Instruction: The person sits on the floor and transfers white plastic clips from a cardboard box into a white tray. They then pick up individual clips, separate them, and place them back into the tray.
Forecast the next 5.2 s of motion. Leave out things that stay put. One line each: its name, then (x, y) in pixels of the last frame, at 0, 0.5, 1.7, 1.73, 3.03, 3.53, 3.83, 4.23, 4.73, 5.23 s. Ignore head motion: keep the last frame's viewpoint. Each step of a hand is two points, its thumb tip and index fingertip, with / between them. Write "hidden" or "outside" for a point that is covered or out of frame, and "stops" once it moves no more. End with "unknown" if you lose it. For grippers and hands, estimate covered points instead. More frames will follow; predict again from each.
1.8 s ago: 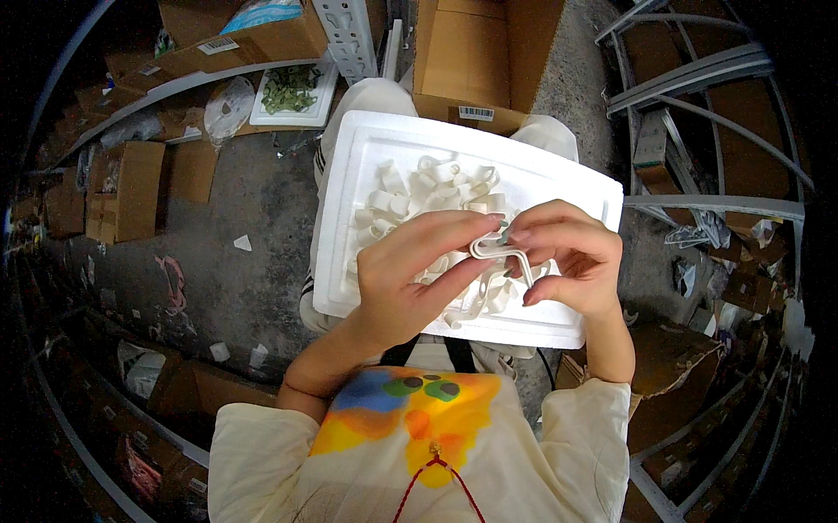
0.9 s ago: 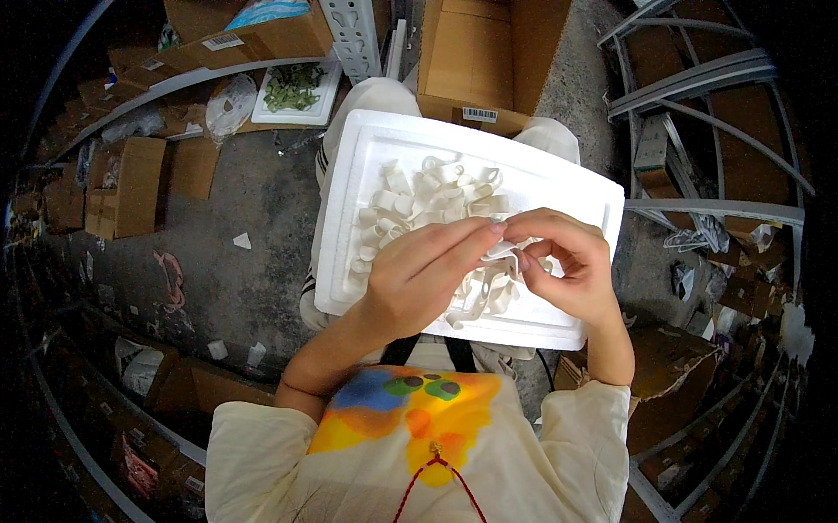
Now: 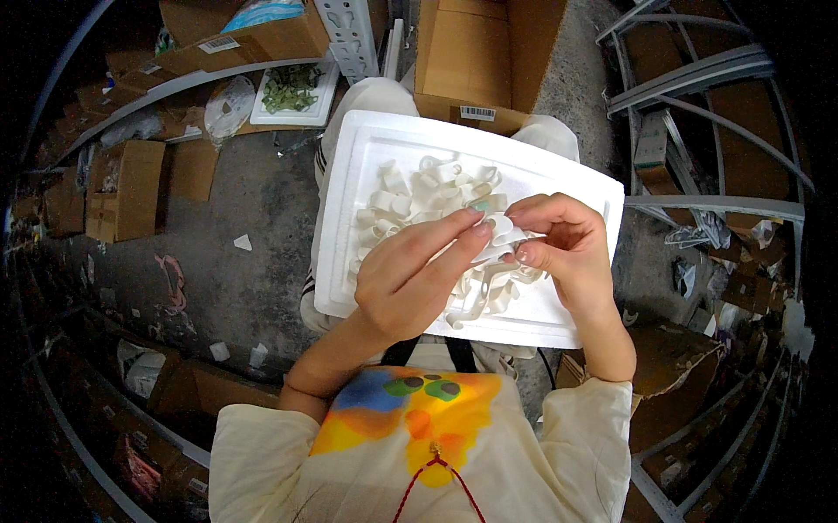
nested white plastic clips: (504, 239) (492, 255) (484, 249) (484, 249) (471, 252) (484, 255) (484, 256) (487, 265) (493, 276) (493, 268)
left hand: (468, 253)/(478, 227) (481, 284)/(482, 226) (453, 257)/(459, 223) (454, 258)/(459, 224) (463, 260)/(463, 224) (476, 283)/(480, 225) (476, 276)/(482, 230) (481, 284)/(485, 242) (481, 312)/(490, 253) (486, 301)/(490, 248)
right hand: (512, 257)/(516, 220) (515, 270)/(513, 240) (505, 276)/(511, 241) (507, 276)/(510, 240) (499, 283)/(494, 247) (513, 260)/(516, 233) (507, 263)/(511, 235) (511, 264)/(509, 240) (517, 270)/(517, 253) (516, 263)/(515, 247)

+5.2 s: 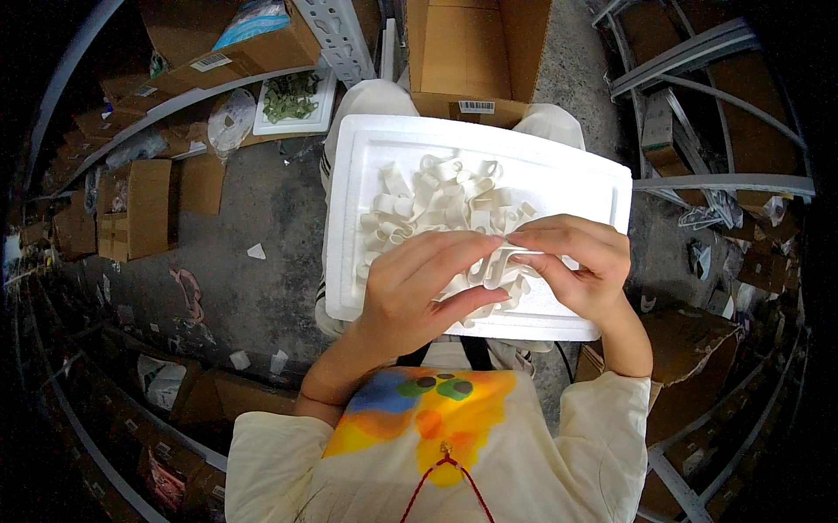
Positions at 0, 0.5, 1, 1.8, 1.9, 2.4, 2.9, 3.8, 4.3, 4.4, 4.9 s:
nested white plastic clips: (498, 264) (530, 219) (550, 215) (567, 222) (561, 225) (546, 264) (523, 276) (521, 249) stops
white plastic clip: hidden hidden hidden hidden hidden (516, 236) (504, 271) (500, 244) (504, 244) (504, 244) (499, 249)
left hand: (494, 298)/(493, 243) (469, 270)/(465, 205) (466, 244)/(475, 212) (466, 247)/(492, 216) (466, 246)/(488, 217) (496, 237)/(509, 222) (513, 256)/(525, 238) (516, 256)/(520, 225) (511, 270)/(520, 222) (512, 269)/(521, 223) (512, 229)/(523, 220)
right hand: (522, 257)/(519, 241) (541, 217)/(539, 221) (565, 212)/(562, 210) (585, 227)/(584, 218) (582, 230)/(582, 220) (568, 263)/(569, 244) (546, 266)/(545, 245) (533, 253)/(532, 232) (538, 252)/(538, 232) (537, 253)/(537, 232) (546, 244)/(545, 225)

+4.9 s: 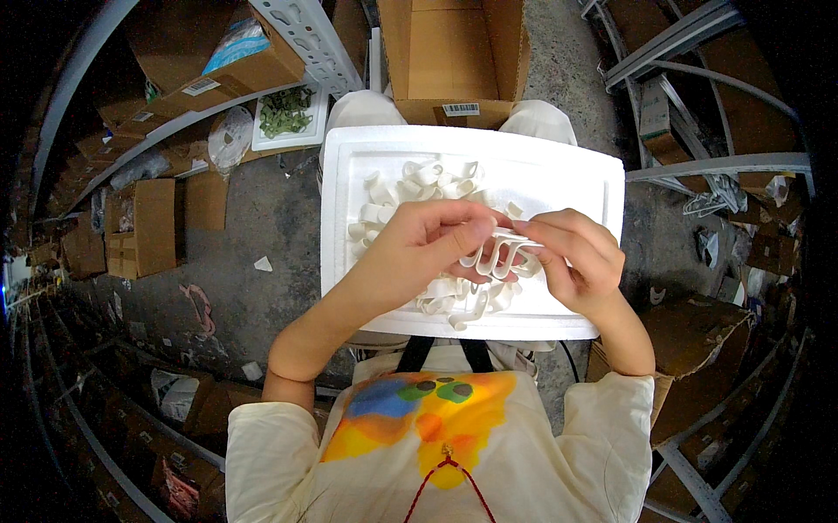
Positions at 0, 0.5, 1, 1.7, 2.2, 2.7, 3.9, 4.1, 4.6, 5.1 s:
nested white plastic clips: (504, 252) (514, 251) (512, 240) (515, 240) (536, 232) (554, 225) (515, 263) (516, 262) (506, 270) (507, 253)
white plastic clip: (482, 252) (498, 250) (494, 237) (501, 237) (523, 230) (540, 223) (498, 263) (498, 261) (488, 271) hidden
white plastic clip: hidden hidden hidden hidden hidden hidden (465, 219) (444, 204) (476, 216) (486, 243)
left hand: (492, 231)/(506, 222) (498, 236)/(513, 219) (506, 254)/(511, 218) (499, 239)/(507, 208) (457, 222)/(477, 201) (461, 250)/(479, 236) (469, 191)/(479, 202) (459, 181)/(477, 193) (473, 223)/(493, 209) (482, 256)/(498, 210)
right hand: (531, 244)/(526, 225) (537, 239)/(536, 219) (543, 239)/(538, 212) (546, 237)/(539, 207) unknown

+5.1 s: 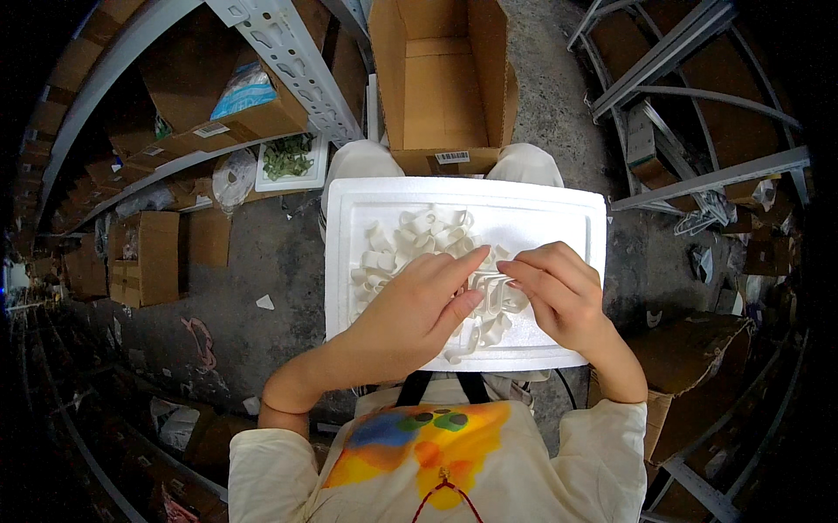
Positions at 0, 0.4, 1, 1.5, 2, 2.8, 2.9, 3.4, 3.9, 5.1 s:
nested white plastic clips: (495, 292) (497, 292) (504, 270) (513, 266) (567, 233) (566, 232) (565, 231) (557, 233) (557, 235) (542, 233)
white plastic clip: (475, 284) (475, 292) (483, 271) (496, 266) hidden hidden hidden hidden hidden hidden
left hand: (472, 296)/(485, 254) (487, 331)/(495, 247) (492, 303)/(497, 238) (503, 299)/(506, 238) (551, 257)/(555, 220) (540, 252)/(554, 217) (540, 256)/(555, 217) (532, 256)/(555, 206) (537, 257)/(559, 206) (512, 260)/(526, 200)
right hand: (519, 285)/(512, 264) (530, 286)/(517, 265) (543, 265)/(534, 245) (549, 258)/(543, 241) (584, 231)/(582, 216) (576, 233)/(580, 216) (576, 233)/(581, 215) (573, 232)/(568, 213) (573, 234)/(564, 214) (542, 262)/(545, 212)

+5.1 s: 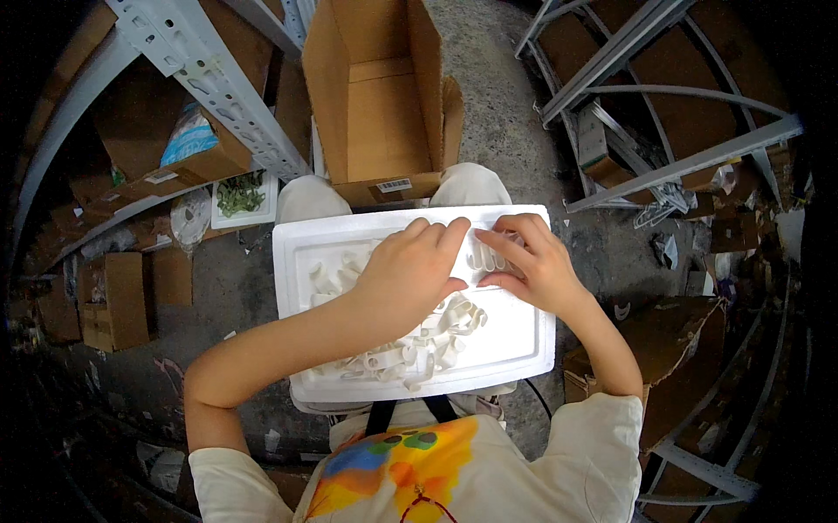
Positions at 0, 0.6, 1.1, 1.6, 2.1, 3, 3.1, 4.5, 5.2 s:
nested white plastic clips: (486, 256) (492, 255) (486, 260) (475, 258) (463, 224) (361, 162) (361, 163) (354, 119) (356, 120)
left hand: (458, 286)/(465, 227) (464, 275)/(470, 257) (449, 262)/(453, 240) (395, 264)/(391, 236) (374, 254)/(367, 226) (306, 253)/(299, 233) (306, 253)/(299, 234) (305, 231)/(302, 209) (305, 234)/(303, 212)
right hand: (490, 284)/(487, 235) (507, 277)/(512, 249) (524, 253)/(496, 239) (502, 260)/(495, 254) (505, 234)/(483, 203) (379, 163)/(375, 150) (376, 167)/(374, 153) (367, 125)/(362, 113) (368, 130)/(363, 112)

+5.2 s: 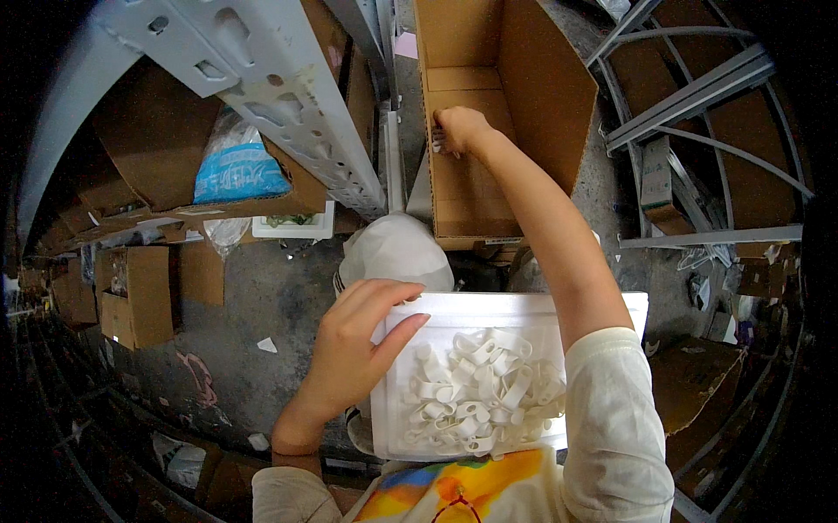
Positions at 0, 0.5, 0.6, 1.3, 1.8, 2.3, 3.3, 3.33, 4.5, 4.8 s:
nested white plastic clips: (440, 140) (439, 138) (439, 137) (429, 80) stops
left hand: (416, 321)/(415, 294) (416, 317)/(412, 289) (414, 313)/(411, 286) (393, 315)/(389, 283) (401, 309)/(397, 272) (387, 307)/(383, 279) (399, 338)/(395, 314) (402, 339)/(398, 316) (463, 357)/(466, 326) (467, 350)/(466, 321)
right hand: (449, 150)/(444, 127) (447, 151)/(444, 130) (445, 150)/(443, 130) (438, 87)/(434, 77) (435, 85)/(429, 69) (459, 68)/(459, 63) (532, 351)/(518, 342) (531, 350)/(517, 343) (537, 343)/(525, 341) (544, 342)/(536, 342)

